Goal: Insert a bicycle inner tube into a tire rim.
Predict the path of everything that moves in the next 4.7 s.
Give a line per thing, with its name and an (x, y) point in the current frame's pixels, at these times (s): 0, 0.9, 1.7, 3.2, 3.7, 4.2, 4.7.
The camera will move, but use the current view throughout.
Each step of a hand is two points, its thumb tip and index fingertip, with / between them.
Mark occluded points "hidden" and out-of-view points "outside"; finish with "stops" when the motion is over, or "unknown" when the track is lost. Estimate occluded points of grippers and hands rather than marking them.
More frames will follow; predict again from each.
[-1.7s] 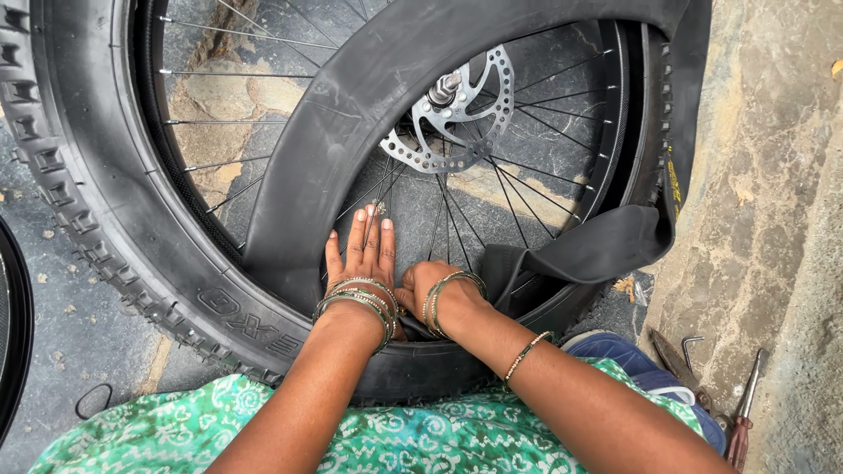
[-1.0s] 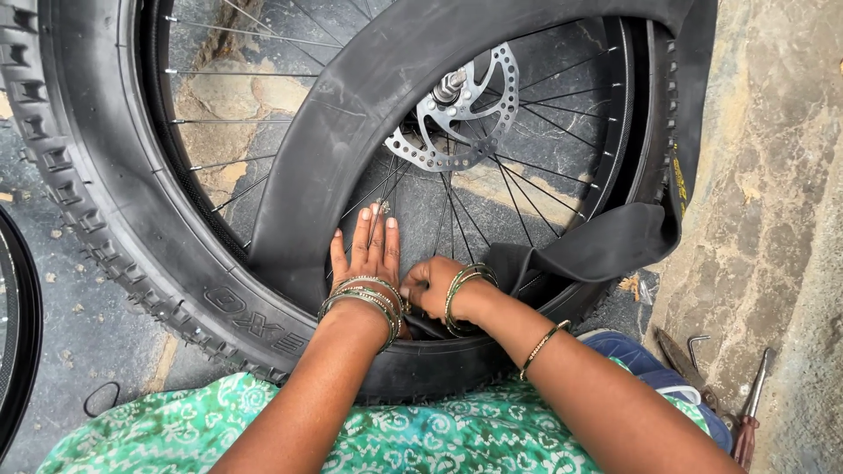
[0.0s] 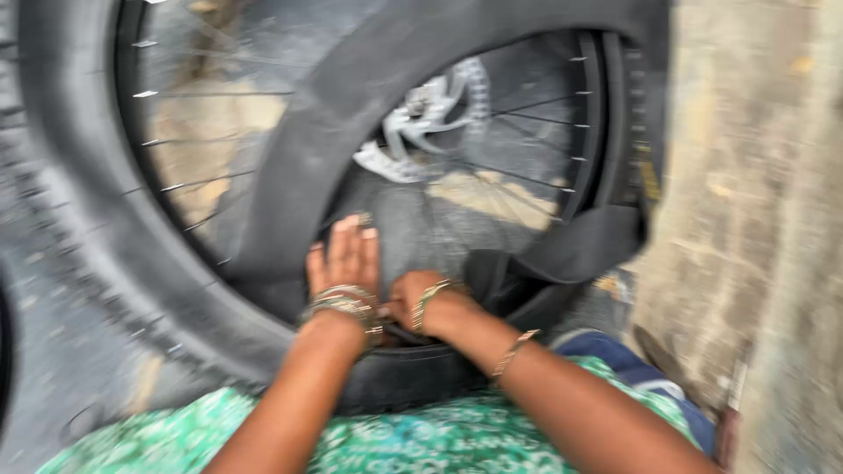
bicycle wheel with fat black tire and disc rotor: (419, 108) (430, 113) (407, 94) (415, 82) (411, 84) (410, 84) (397, 97)
flat black rubber inner tube: (349, 92) (373, 84) (267, 126) (250, 139) (261, 136) (242, 151) (248, 146)
left hand: (383, 334)/(361, 231) (322, 393)/(348, 315) (261, 374)/(276, 364) (398, 377)/(398, 363) (408, 377)/(402, 366) (398, 367)/(396, 366) (386, 384)/(380, 374)
right hand: (377, 313)/(393, 306) (460, 355)/(470, 343) (451, 350)/(453, 322) (591, 273)/(569, 252) (505, 301)/(467, 276) (528, 318)/(484, 299) (519, 338)/(495, 331)

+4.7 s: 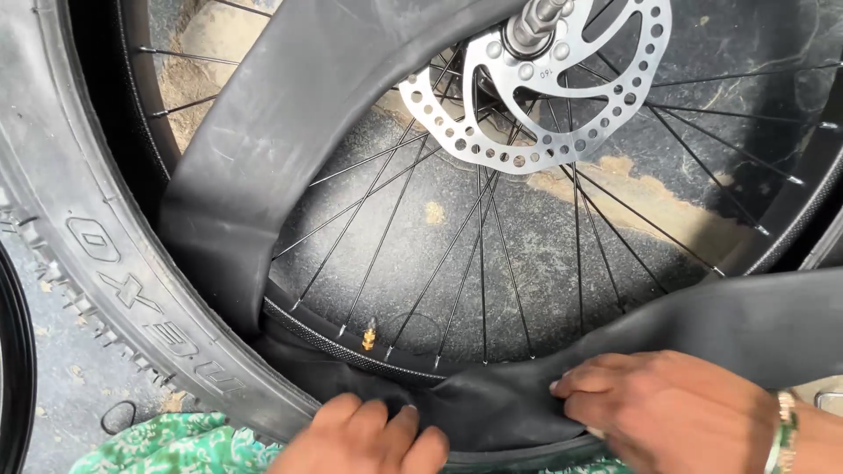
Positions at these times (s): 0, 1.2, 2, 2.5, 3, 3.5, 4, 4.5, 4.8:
bicycle wheel with fat black tire and disc rotor: (527, 39) (580, 27) outside (524, 47) (529, 28) (517, 13) (506, 1) (494, 74) outside
flat black rubber inner tube: (303, 86) (443, 24) (359, 67) (434, 18) outside outside outside outside outside
left hand: (418, 447)/(413, 430) (331, 388)/(333, 326) unknown
right hand: (615, 438)/(581, 413) (669, 404)/(625, 363) (379, 315)/(351, 316) (356, 373)/(346, 357) (351, 352)/(355, 347) (350, 352)/(350, 357) (336, 403)/(333, 323) outside outside

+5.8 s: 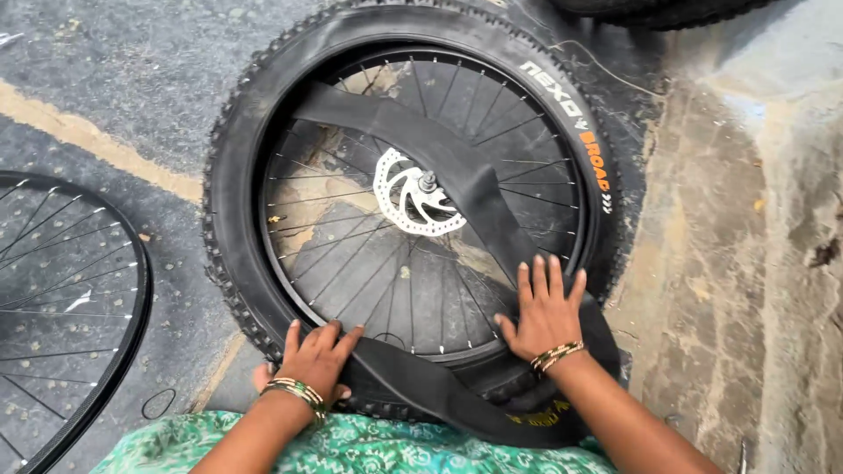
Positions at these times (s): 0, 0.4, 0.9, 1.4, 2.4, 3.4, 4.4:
bicycle wheel with fat black tire and disc rotor: (421, 195) (425, 186) (414, 183) (425, 188) (428, 171) (434, 190) (436, 184)
flat black rubber inner tube: (474, 187) (550, 115) (526, 142) (528, 231) (526, 247) (487, 290) (506, 305)
left hand: (344, 404)/(359, 328) (336, 382)/(361, 342) (345, 390)/(360, 332) (329, 414)/(336, 351) (374, 390)/(374, 379) (344, 412)/(364, 381) (336, 409)/(339, 368)
right hand: (507, 310)/(529, 263) (698, 119)/(686, 115) (473, 272)/(466, 239) (458, 385)/(447, 368) (418, 384)/(420, 373) (437, 375)/(410, 351) (420, 395)/(406, 373)

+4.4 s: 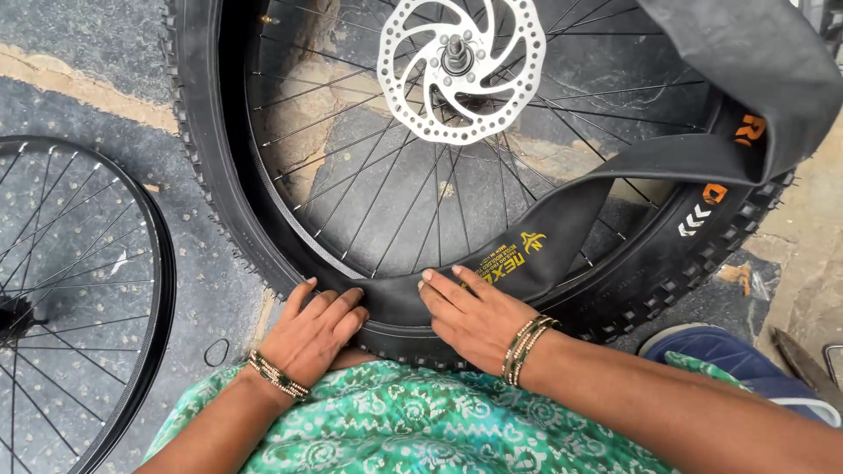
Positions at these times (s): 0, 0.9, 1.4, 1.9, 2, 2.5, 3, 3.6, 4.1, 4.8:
bicycle wheel with fat black tire and disc rotor: (457, 66) (434, 77) (471, 81) (458, 87) (458, 87) (455, 88) (483, 80) (444, 94) (449, 84) (463, 83)
flat black rubber inner tube: (560, 224) (632, 235) (604, 220) (563, 169) (551, 156) (632, 175) (655, 156) (607, 170) (628, 180) (636, 179)
left hand: (364, 351)/(362, 309) (295, 319)/(303, 296) (349, 330)/(357, 282) (355, 346)/(354, 289) (359, 349)/(360, 290) (384, 363)/(380, 320) (376, 329)/(373, 316) (356, 337)/(342, 272) (381, 360)/(380, 292) (363, 359)/(379, 309)
right hand: (456, 334)/(438, 310) (390, 322)/(363, 305) (535, 284)/(514, 242) (475, 272)/(449, 250) (480, 277)/(456, 263) (476, 326)/(487, 317) (468, 360)/(490, 325) (475, 320)/(469, 272) (617, 320)/(578, 282) (441, 333)/(452, 334)

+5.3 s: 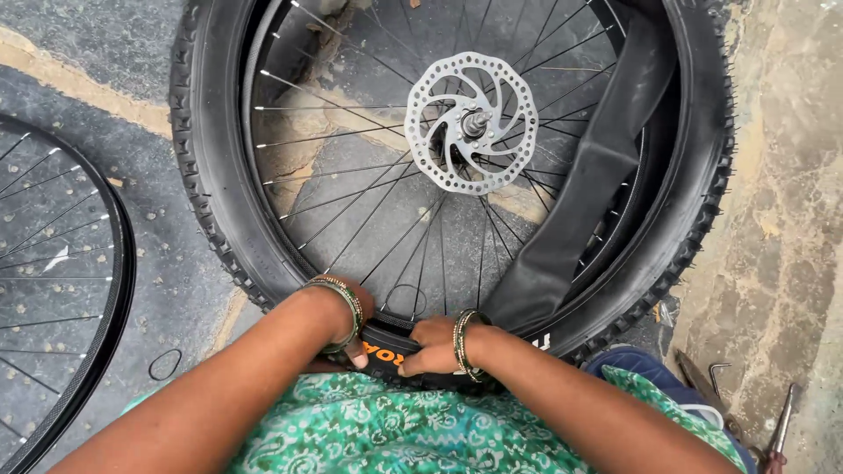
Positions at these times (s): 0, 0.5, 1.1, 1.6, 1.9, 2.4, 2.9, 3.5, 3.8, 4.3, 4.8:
bicycle wheel with fat black tire and disc rotor: (472, 125) (461, 114) (456, 122) (461, 123) (454, 111) (453, 118) (452, 111) (479, 114) (461, 134) (462, 148) (443, 136)
flat black rubber inner tube: (580, 211) (577, 222) (469, 272) (481, 277) (421, 282) (333, 254) (321, 247) (347, 253) (376, 296) (282, 228) (342, 314)
left hand: (357, 368)/(354, 329) (278, 296)/(292, 252) (389, 356)/(383, 300) (435, 328)/(413, 288) (482, 333)/(479, 298) (516, 345)/(499, 317) (526, 341)/(499, 307) (516, 333)/(502, 321) (368, 345)/(357, 305) (344, 367)/(331, 313) (346, 314)/(282, 306)
right hand: (403, 376)/(418, 360) (491, 320)/(484, 294) (500, 298)/(481, 258) (554, 273)/(540, 258) (541, 291)/(532, 282) (520, 306)/(552, 316) (563, 258)/(586, 257) (553, 286)/(602, 291) (462, 350)/(482, 335) (361, 369)/(372, 354) (361, 372)/(368, 357)

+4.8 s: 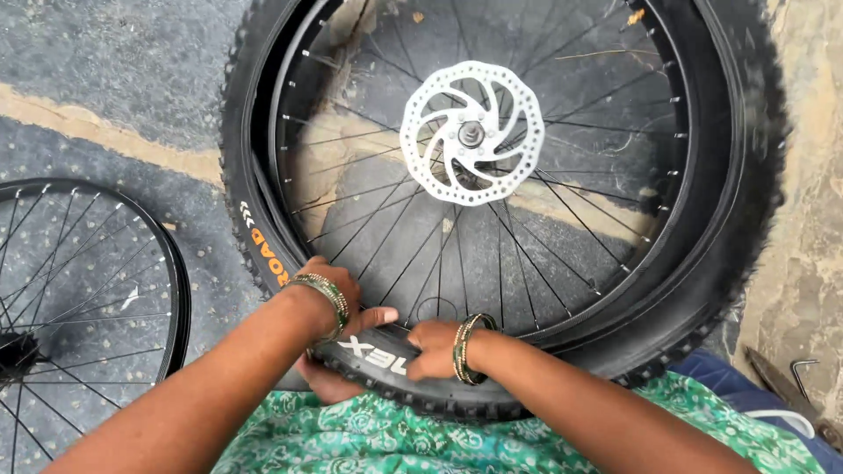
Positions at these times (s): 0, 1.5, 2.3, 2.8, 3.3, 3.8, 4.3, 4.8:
bicycle wheel with fat black tire and disc rotor: (472, 136) (467, 112) (485, 109) (485, 113) (474, 113) (472, 113) (467, 136) (473, 124)
flat black rubber inner tube: (393, 324) (450, 315) (452, 311) (443, 335) (392, 310) hidden hidden hidden
left hand: (394, 324)/(336, 321) (410, 317)/(412, 312) (428, 314)/(416, 315) (432, 336)/(417, 340) (328, 241)/(307, 241) (337, 235)/(294, 251) (315, 232)/(305, 229) (304, 200)/(228, 169)
right hand: (416, 381)/(424, 365) (452, 335)/(454, 343) (470, 325)/(474, 315) (460, 346)/(473, 342) (449, 341)/(423, 328) (324, 298)/(322, 321) (351, 352)/(345, 292) (700, 245)/(806, 208)

